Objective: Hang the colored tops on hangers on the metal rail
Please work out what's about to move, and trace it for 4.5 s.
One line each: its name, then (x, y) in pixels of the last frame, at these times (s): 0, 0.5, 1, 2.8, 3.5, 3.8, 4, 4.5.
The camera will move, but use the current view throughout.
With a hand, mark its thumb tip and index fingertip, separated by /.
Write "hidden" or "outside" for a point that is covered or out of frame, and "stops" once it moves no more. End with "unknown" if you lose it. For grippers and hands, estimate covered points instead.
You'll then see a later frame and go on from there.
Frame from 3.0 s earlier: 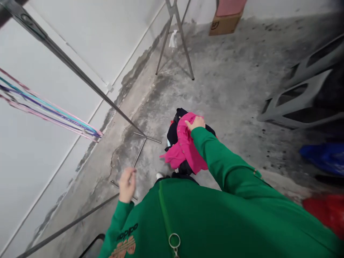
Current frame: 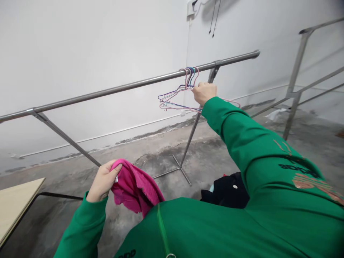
magenta cardigan: (137, 190) (134, 177) (130, 174) (156, 155) (138, 157) (132, 153) (128, 153) (140, 158)
pink wire hanger: (191, 99) (186, 96) (193, 131) (163, 141) (143, 136) (137, 132) (133, 131) (141, 138)
left hand: (125, 164)/(124, 164) (128, 148)/(127, 150) (122, 140)/(123, 141) (132, 148)/(138, 145) (110, 138)/(113, 136) (108, 137)/(109, 135) (103, 141)/(105, 135) (108, 147)/(109, 145)
right hand: (196, 90)/(195, 91) (188, 83)/(190, 85) (184, 129)/(186, 130) (166, 135)/(173, 139) (175, 139)/(173, 135) (167, 147)/(167, 142) (166, 153)/(163, 149) (163, 140)/(162, 140)

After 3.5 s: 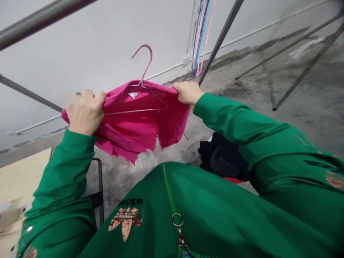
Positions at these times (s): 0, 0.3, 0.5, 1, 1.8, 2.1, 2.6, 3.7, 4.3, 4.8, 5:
magenta cardigan: (137, 120) (131, 118) (126, 117) (146, 119) (166, 116) (167, 111) (161, 119) (156, 124) (143, 130) (102, 119) (105, 127)
pink wire hanger: (140, 95) (127, 88) (120, 88) (129, 100) (147, 93) (147, 89) (148, 96) (128, 110) outside outside outside
left hand: (97, 101)/(101, 99) (93, 100)/(94, 98) (90, 107)/(90, 99) (98, 113)/(99, 111) (115, 129)/(112, 122) (103, 122)/(103, 115) (110, 113)/(111, 114) (95, 115)/(98, 114) (104, 156)/(108, 154) (107, 179)/(112, 178) (109, 179)/(114, 179)
right hand: (178, 94)/(175, 90) (169, 106)/(168, 100) (169, 112)/(164, 109) (165, 96)/(163, 97) (182, 88)/(181, 90) (185, 88)/(182, 90) (178, 94)/(174, 96) (182, 120)/(180, 122) (87, 107)/(99, 110) (61, 102)/(65, 107) (57, 108)/(64, 112)

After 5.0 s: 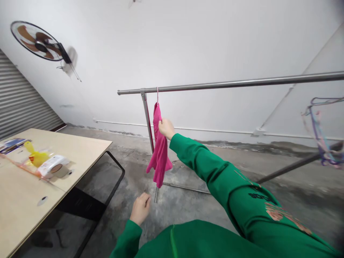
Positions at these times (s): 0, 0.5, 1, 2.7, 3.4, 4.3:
magenta cardigan: (160, 147) (304, 173) stops
pink wire hanger: (158, 102) hidden hidden (167, 97) stops
left hand: (149, 198)/(151, 202) (185, 206)/(185, 211) (248, 244)/(242, 247) (261, 180)/(248, 178) (238, 232)/(225, 213) (273, 228)/(247, 228)
right hand: (160, 121)/(159, 124) (225, 228)/(227, 229) outside outside (286, 212)/(264, 195) outside

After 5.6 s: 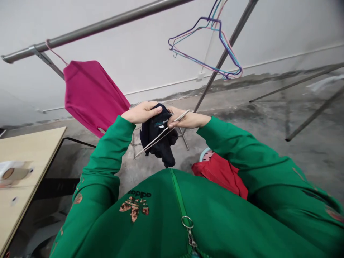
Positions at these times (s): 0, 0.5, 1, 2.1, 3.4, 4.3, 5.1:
navy jacket: (160, 135) (166, 139) (170, 126) (166, 129) (145, 120) (162, 129) (165, 130)
white wire hanger: (169, 129) (171, 130) (189, 114) (181, 107) (143, 94) (161, 103) (171, 105)
left hand: (165, 110)/(164, 113) (145, 119)/(151, 103) (146, 116)/(143, 114) (164, 99)/(165, 95) (130, 93)/(127, 94) (133, 116)/(130, 101) (135, 115)/(135, 114)
right hand: (167, 127)/(169, 128) (168, 122)/(173, 124) (185, 104)/(190, 107) (223, 91)/(211, 98) (178, 129)/(177, 113) (184, 108)/(180, 107) (194, 110)/(192, 114)

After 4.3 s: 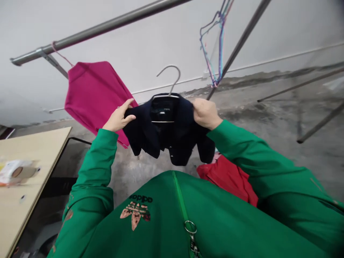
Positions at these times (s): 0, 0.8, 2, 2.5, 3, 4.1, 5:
navy jacket: (168, 130) (170, 132) (165, 137) (136, 118) (122, 118) (126, 96) (126, 96)
red zip top: (228, 179) (228, 179) (228, 179) (228, 179) hidden hidden (249, 160)
white wire hanger: (168, 104) (176, 106) (145, 94) (95, 53) (98, 60) hidden hidden
left hand: (139, 118)/(135, 103) (140, 117)/(141, 116) (125, 122)/(125, 116) (129, 158)/(131, 159) (126, 163)/(129, 166) (170, 163)/(169, 166) (212, 153)/(210, 159)
right hand: (191, 110)/(187, 109) (203, 112)/(200, 115) (179, 113)/(172, 108) (120, 83)/(117, 82) (113, 86)/(110, 84) unknown

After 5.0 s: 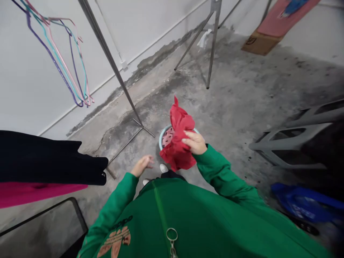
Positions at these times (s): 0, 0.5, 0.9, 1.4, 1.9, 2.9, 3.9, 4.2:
red zip top: (178, 140) (122, 193) (105, 183) (100, 188) outside (74, 234) (74, 240) (59, 241)
purple wire hanger: (56, 57) (56, 57) (56, 57) (56, 57) (56, 57) (56, 57) (75, 86) (80, 95)
left hand: (150, 156)/(154, 159) (109, 150)/(110, 146) (122, 179)/(121, 158) (97, 174)/(97, 163) (42, 183)/(48, 182) (72, 211)/(75, 204) (83, 211)/(89, 204) (71, 200)/(80, 192)
right hand: (178, 139)/(174, 139) (148, 213)/(132, 203) (85, 181)/(79, 150) unknown

